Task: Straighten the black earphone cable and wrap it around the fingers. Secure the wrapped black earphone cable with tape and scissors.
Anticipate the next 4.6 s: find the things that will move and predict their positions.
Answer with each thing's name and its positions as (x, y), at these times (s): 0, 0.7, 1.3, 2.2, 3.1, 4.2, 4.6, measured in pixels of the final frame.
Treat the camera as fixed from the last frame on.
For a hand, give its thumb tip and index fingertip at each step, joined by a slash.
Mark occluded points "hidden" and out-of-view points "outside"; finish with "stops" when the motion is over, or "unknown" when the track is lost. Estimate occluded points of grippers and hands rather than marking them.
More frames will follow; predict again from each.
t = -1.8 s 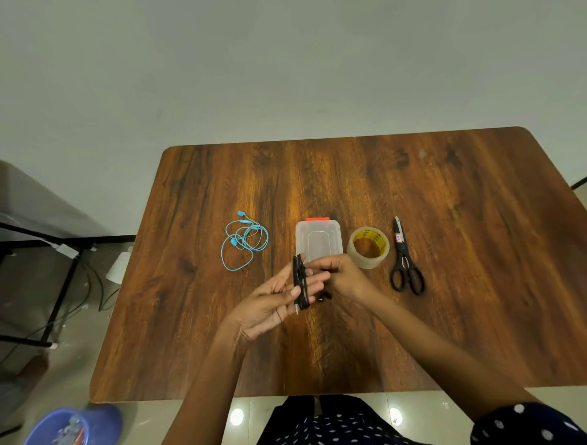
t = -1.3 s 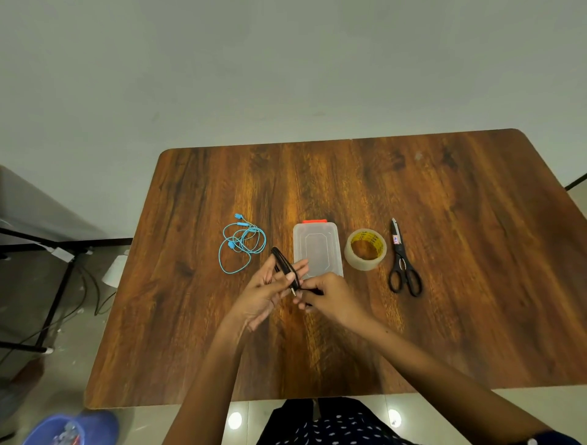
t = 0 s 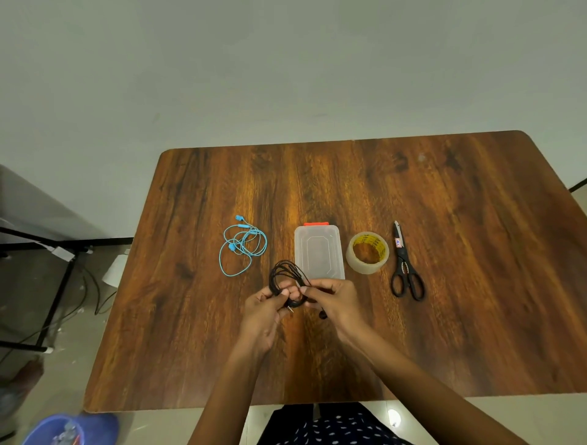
left hand: (288, 292)/(292, 283) (296, 291)/(308, 290) (300, 293)/(310, 291) (294, 287)/(302, 280) (294, 283)/(304, 281) (291, 288)/(300, 289) (285, 287)/(294, 288)

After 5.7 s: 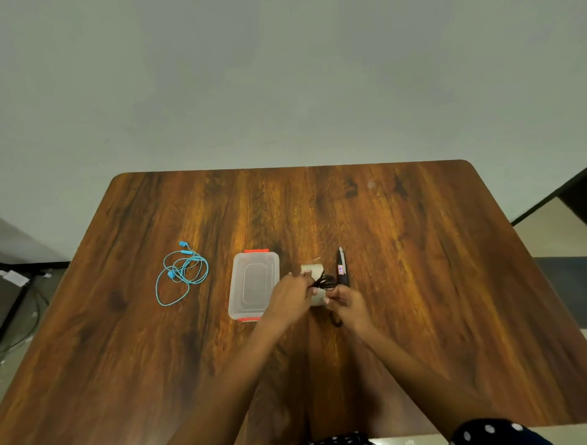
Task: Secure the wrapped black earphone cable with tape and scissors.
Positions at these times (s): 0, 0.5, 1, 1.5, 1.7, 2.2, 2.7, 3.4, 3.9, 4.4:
black earphones: (323, 283) (327, 294) (329, 293) (328, 308) (329, 298) (327, 300) (288, 261) (285, 276) (267, 288) (260, 293)
roll of clear tape: (313, 283) (315, 282) (315, 278) (317, 279) (317, 273) (317, 270) (315, 272) (309, 270) (305, 281) (305, 283)
left hand: (316, 286)/(315, 276) (317, 290)/(317, 273) (319, 286)/(321, 269) (313, 331)/(317, 304) (319, 295)/(319, 275) (317, 298)/(316, 279) (297, 258)/(297, 257) (294, 271)/(297, 271) (276, 285)/(280, 288) (268, 288)/(270, 290)
right hand: (324, 302)/(322, 297) (315, 260)/(316, 260) (317, 262)/(317, 266) (325, 255)/(326, 263) (326, 252)/(328, 259) (323, 249)/(329, 262) (320, 258)/(325, 267) (307, 268)/(308, 280) (315, 286)/(312, 278) (342, 307)/(353, 297)

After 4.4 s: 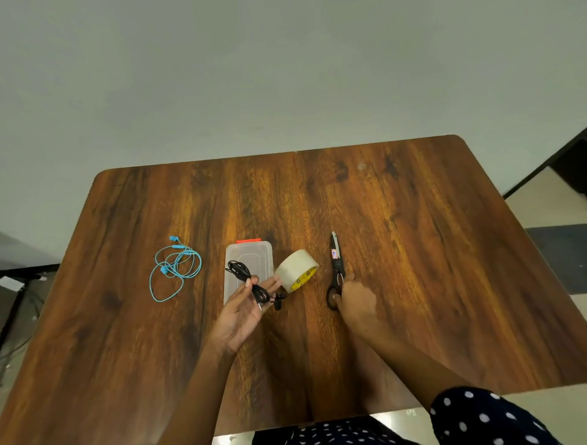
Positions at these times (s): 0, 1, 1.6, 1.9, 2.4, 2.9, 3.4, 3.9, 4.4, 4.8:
black scissors: (337, 270) (339, 303) (328, 327) (324, 327) (315, 316) (316, 313) (317, 310) (325, 294) (340, 272) (347, 261)
left hand: (259, 278)/(263, 279) (257, 282)/(259, 282) (255, 285)/(256, 281) (254, 283)/(256, 278) (257, 283)/(256, 277) (258, 284)/(259, 281) (262, 292)/(264, 287) (255, 288)/(256, 282) (256, 275)/(259, 273) (256, 289)/(259, 282)
right hand: (337, 291)/(347, 280) (352, 303)/(332, 308) (343, 325)/(329, 341) (341, 331)/(324, 346) (323, 316)/(308, 326) (319, 313)/(310, 319) (320, 314)/(316, 320) (337, 287)/(317, 312) (330, 288)/(340, 278) (352, 284)/(355, 280)

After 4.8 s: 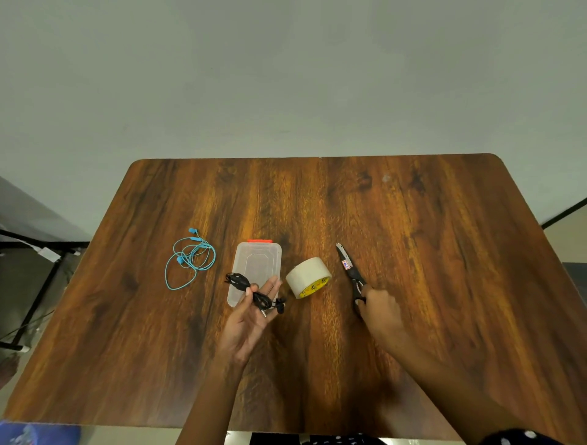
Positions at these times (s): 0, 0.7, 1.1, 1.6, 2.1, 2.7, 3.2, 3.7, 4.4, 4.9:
black earphones: (253, 294) (246, 300) (245, 299) (239, 301) (226, 284) (234, 282) (233, 282) (237, 284) (242, 289) (241, 292)
roll of clear tape: (308, 278) (320, 289) (308, 292) (256, 295) stops
black scissors: (353, 274) (337, 284) stops
left hand: (261, 290)/(265, 284) (255, 296)/(263, 289) (254, 295)/(262, 294) (247, 296)/(257, 296) (229, 282)/(234, 279) (236, 280)/(248, 277) (235, 278)/(248, 272) (239, 281)/(253, 274) (243, 286)/(258, 282) (239, 288)/(254, 285)
right hand: (361, 298)/(365, 295) (339, 277)/(332, 271) (326, 276)/(323, 271) (274, 296)/(273, 293) (266, 272)/(266, 268) (244, 281)/(251, 273) (244, 279)/(251, 270) (239, 282)/(248, 276) (244, 286)/(253, 281) (244, 288)/(250, 283)

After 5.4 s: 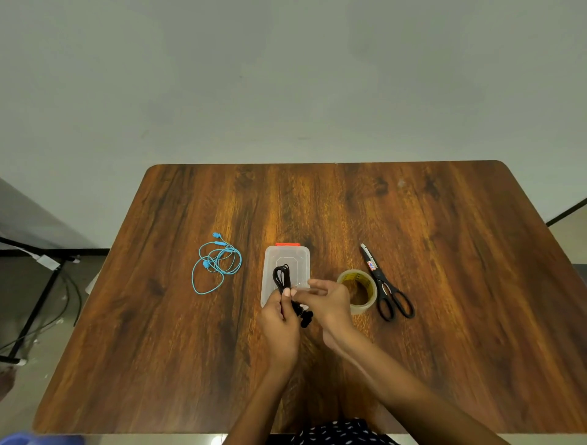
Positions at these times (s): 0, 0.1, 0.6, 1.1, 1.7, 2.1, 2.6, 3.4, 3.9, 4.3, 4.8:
black earphones: (290, 294) (290, 294) (296, 294) (302, 291) stops
left hand: (284, 292)/(293, 293) (284, 291)/(294, 294) (290, 290)/(299, 292) (300, 288)/(317, 282) (307, 283)/(319, 283) (307, 284)/(315, 281) (303, 291)/(306, 288) (302, 290)/(310, 287) (302, 289)/(309, 285) (310, 291)/(309, 285) (304, 294)/(306, 285)
right hand: (290, 290)/(302, 282) (288, 291)/(298, 284) (295, 291)/(300, 288) (307, 293)/(306, 287) (310, 294)/(307, 290) (309, 292)/(307, 288) (308, 293)/(309, 290) (309, 296)/(309, 291) (311, 295)/(308, 288) (308, 290)/(309, 285) (307, 291)/(308, 286)

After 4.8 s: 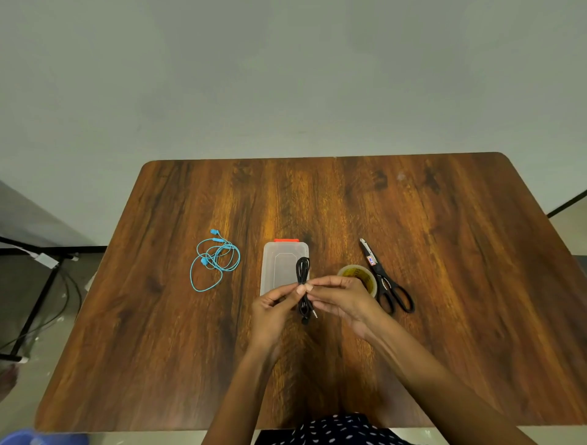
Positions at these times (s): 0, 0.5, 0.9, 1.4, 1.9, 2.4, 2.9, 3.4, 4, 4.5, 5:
black earphones: (305, 289) (301, 289) (303, 288) (296, 289) (291, 292) (293, 294) (303, 294) (305, 292) (305, 293) (272, 283) (180, 305)
left hand: (303, 291)/(305, 282) (299, 292)/(302, 283) (298, 287)/(307, 281) (299, 288)/(310, 288) (298, 289)/(307, 294) (300, 291)/(304, 292) (315, 314)/(316, 294) (302, 295)/(301, 292) (303, 295)/(303, 292) (261, 287)/(265, 283) (154, 319)/(162, 316)
right hand: (306, 288)/(307, 283) (299, 290)/(300, 287) (303, 287)/(304, 284) (308, 289)/(297, 286) (321, 286)/(311, 287) (307, 290)/(303, 289) (303, 297)/(301, 291) (306, 294)/(306, 288) (305, 295)/(309, 287) (272, 279)/(273, 278) (175, 302)/(180, 303)

